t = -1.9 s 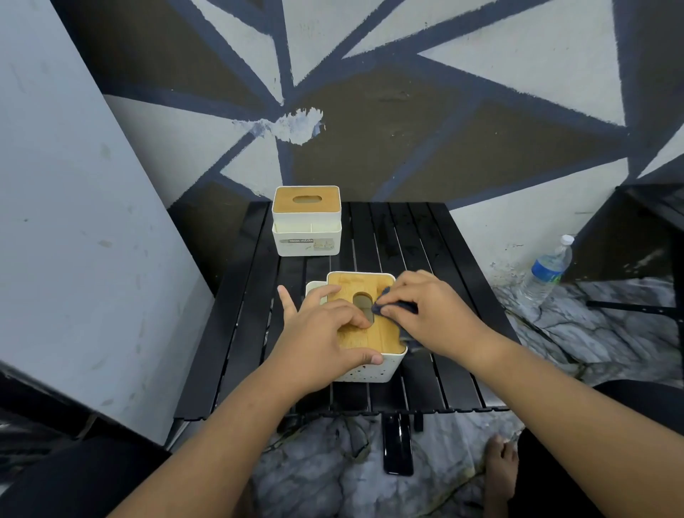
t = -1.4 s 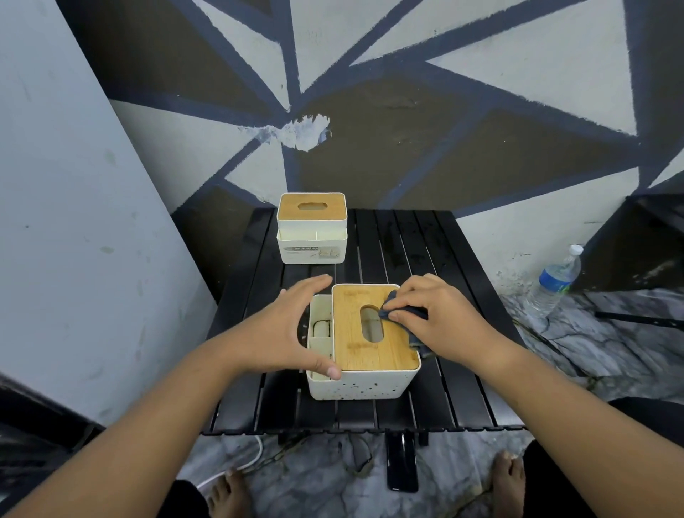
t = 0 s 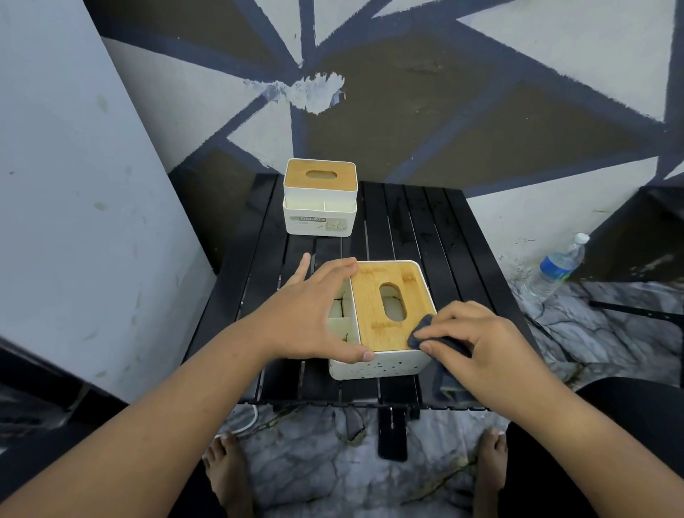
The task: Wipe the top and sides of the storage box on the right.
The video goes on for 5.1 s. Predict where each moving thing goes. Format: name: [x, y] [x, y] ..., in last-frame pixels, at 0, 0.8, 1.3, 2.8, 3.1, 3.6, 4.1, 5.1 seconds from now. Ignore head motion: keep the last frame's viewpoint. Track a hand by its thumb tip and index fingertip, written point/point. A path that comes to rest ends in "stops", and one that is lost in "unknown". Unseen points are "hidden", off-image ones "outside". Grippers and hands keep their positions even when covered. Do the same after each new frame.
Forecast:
white speckled storage box with bamboo lid: [382, 319] [380, 314] [380, 325] [383, 318] [383, 319] [404, 316] [393, 320] [388, 312]
dark blue cloth: [439, 345] [432, 327] [433, 339] [448, 356] [450, 363] [467, 337] [454, 317] [429, 273]
left hand: [370, 356]/[354, 263] [361, 312]/[349, 276] [372, 324]/[375, 301] [361, 349]/[359, 348] [357, 356]/[356, 361] [370, 298]/[380, 308] [357, 288]/[368, 292] [365, 311]/[368, 302]
right hand: [426, 349]/[413, 344] [418, 322]/[408, 312] [422, 323]/[412, 315] [433, 328]/[423, 324] [437, 334]/[427, 329] [459, 314]/[450, 305] [448, 301]/[436, 292] [415, 262]/[403, 261]

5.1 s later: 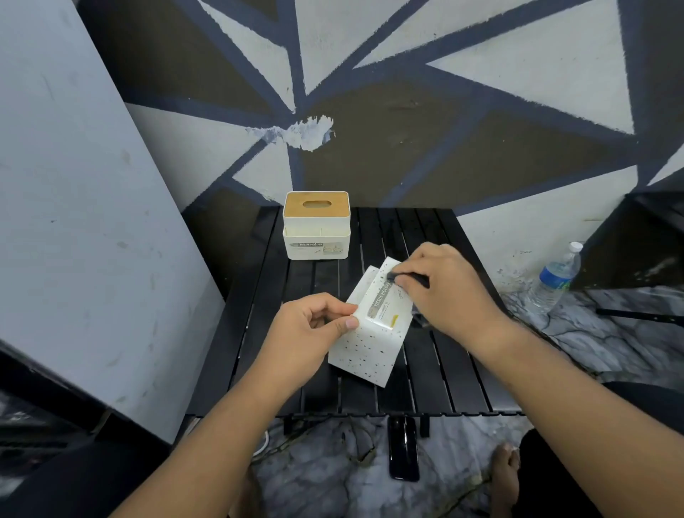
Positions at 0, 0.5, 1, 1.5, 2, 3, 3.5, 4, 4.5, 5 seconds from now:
white speckled storage box with bamboo lid: [374, 321] [373, 323] [371, 318] [378, 311] [377, 307] [377, 309] [373, 311] [369, 304] [364, 300] [366, 306]
dark blue cloth: [410, 285] [398, 298] [391, 290] [411, 274] [400, 264] [391, 260] [415, 307] [394, 326] [393, 332] [416, 324]
left hand: [354, 322]/[356, 314] [358, 320]/[359, 310] [361, 316]/[359, 307] [363, 314]/[360, 312] [364, 312]/[360, 310] [365, 309]/[360, 309] stops
right hand: [398, 276]/[387, 276] [382, 298]/[370, 296] [377, 288]/[366, 286] [394, 255]/[387, 255] [386, 249]/[380, 249] [377, 250]/[369, 250] [399, 296]/[391, 289] [394, 320]/[392, 309] [390, 321]/[389, 312] [414, 307]/[408, 299]

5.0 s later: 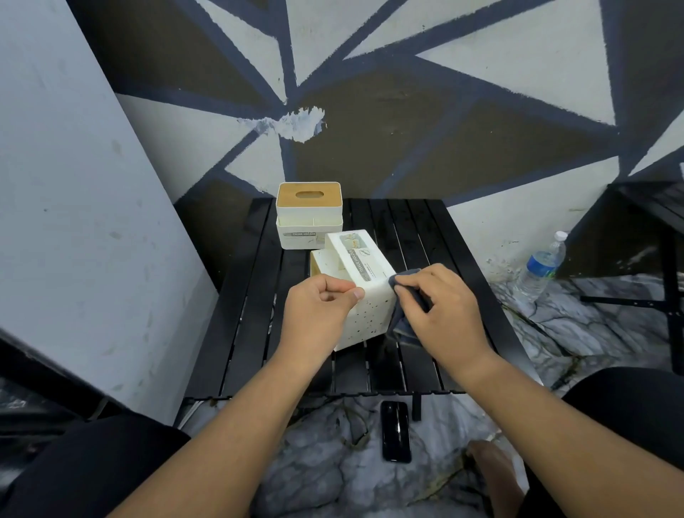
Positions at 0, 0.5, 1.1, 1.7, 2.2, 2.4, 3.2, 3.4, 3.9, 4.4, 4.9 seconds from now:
white speckled storage box with bamboo lid: [358, 288] [358, 289] [361, 282] [360, 279] [364, 280] [358, 277] [355, 285] [364, 293] [367, 294] [357, 300] [355, 306]
dark blue cloth: [406, 305] [373, 267] [382, 259] [385, 266] [396, 301] [389, 259] [414, 284] [415, 283] [419, 279] [406, 302] [393, 337]
left hand: [360, 290]/[354, 290] [359, 289]/[354, 289] [360, 288]/[356, 290] [359, 283]/[356, 285] [353, 282]/[350, 282] [350, 280]/[347, 280] [384, 303]/[384, 304] [363, 284]/[364, 283] [356, 271]/[347, 269] [348, 270]/[353, 260] [349, 277]/[353, 268]
right hand: [403, 289]/[398, 282] [353, 241]/[344, 243] [360, 241]/[353, 239] [366, 248]/[358, 246] [381, 273]/[373, 270] [376, 233]/[368, 235] [406, 255]/[397, 250] [405, 255]/[397, 250] [407, 251]/[398, 247] [391, 276]/[382, 271] [371, 314]/[363, 308]

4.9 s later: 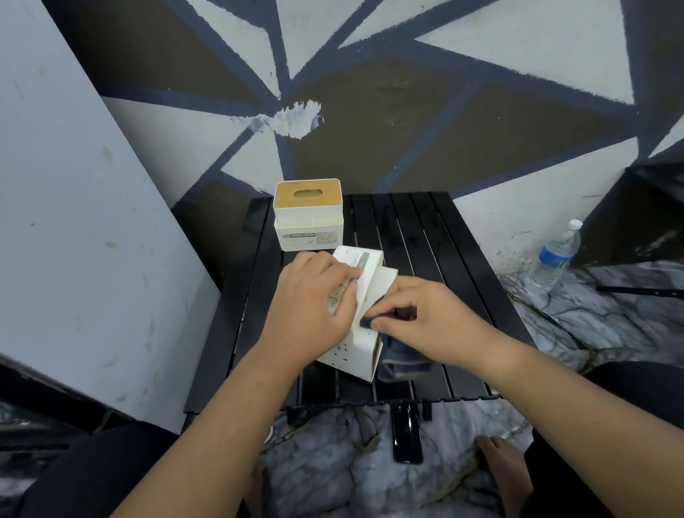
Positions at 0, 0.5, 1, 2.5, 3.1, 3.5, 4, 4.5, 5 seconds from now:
dark blue cloth: [398, 348] [397, 330] [405, 296] [402, 295] [400, 298] [401, 298] [399, 283] [396, 281] [403, 324]
left hand: [349, 284]/[353, 273] [352, 284]/[352, 275] [354, 283]/[355, 273] [359, 283]/[359, 270] [365, 284]/[360, 272] stops
right hand: [374, 323]/[365, 318] [375, 305]/[367, 300] [391, 267]/[384, 265] [383, 275]/[379, 261] [376, 282]/[371, 274] [373, 284]/[370, 276] [384, 263]/[376, 255] [384, 265]/[376, 258] [380, 302]/[375, 295]

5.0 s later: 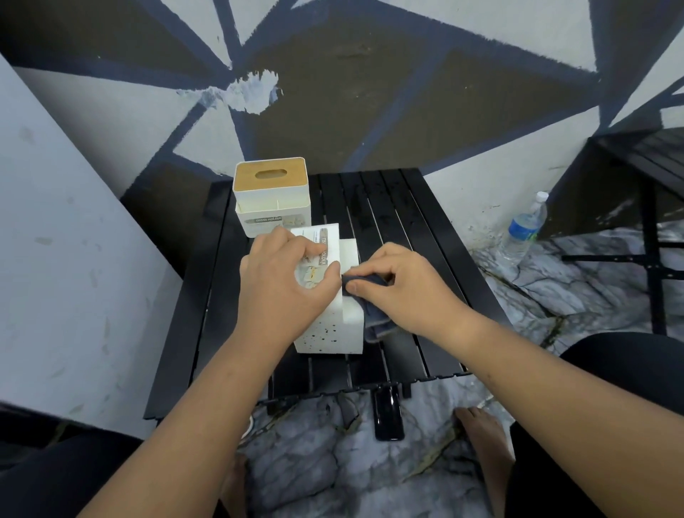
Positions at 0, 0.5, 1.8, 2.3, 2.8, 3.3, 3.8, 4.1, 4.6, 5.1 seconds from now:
white speckled storage box with bamboo lid: [331, 296] [332, 296] [334, 293] [330, 294] [312, 303] [308, 308] [313, 305] [314, 301] [311, 295] [319, 296]
dark blue cloth: [373, 307] [373, 305] [366, 254] [385, 284] [358, 263] [328, 278] [320, 254] [308, 235] [381, 280] [375, 303]
left hand: [334, 264]/[322, 252] [333, 266]/[322, 255] [330, 263]/[323, 253] [328, 262]/[319, 246] [303, 293]/[277, 261] [319, 324]/[283, 277] [321, 323]/[284, 283] [323, 320]/[284, 281] [332, 314]/[279, 282] [315, 276]/[324, 253]
right hand: [349, 285]/[343, 278] [351, 289]/[343, 278] [350, 230]/[344, 231] [376, 261]/[368, 256] [348, 239]/[342, 231] [309, 269]/[299, 266] [304, 250]/[293, 247] [292, 226]/[283, 222] [364, 264]/[354, 258] [364, 276]/[358, 271]

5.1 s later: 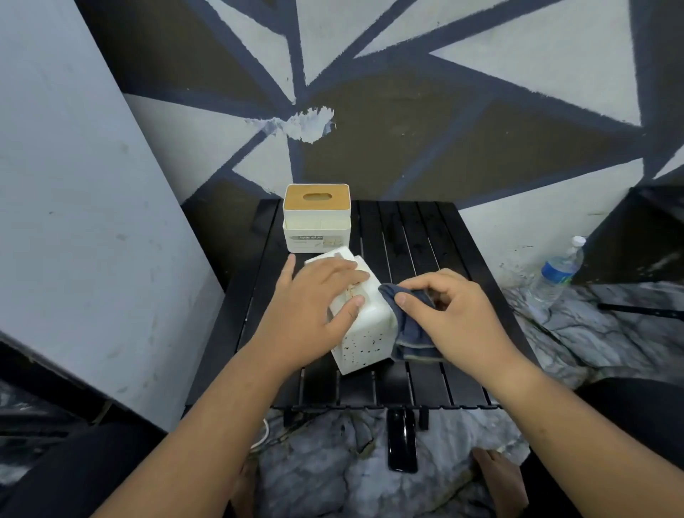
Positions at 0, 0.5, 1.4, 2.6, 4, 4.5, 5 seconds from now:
white speckled storage box with bamboo lid: [358, 312] [351, 309] [357, 310] [345, 318] stops
dark blue cloth: [410, 324] [384, 339] [393, 329] [365, 319] [373, 299] [362, 300] [362, 297]
left hand: [356, 293]/[366, 274] [367, 288]/[352, 280] [382, 281]/[361, 269] [343, 338]/[318, 282] [346, 334]/[326, 288] [355, 331]/[333, 290] [355, 326]/[330, 290]
right hand: [402, 298]/[398, 293] [391, 307]/[395, 312] [402, 295]/[402, 299] [350, 316]/[341, 307] [360, 282]/[349, 271] [338, 288]/[335, 282] [337, 276]/[332, 271]

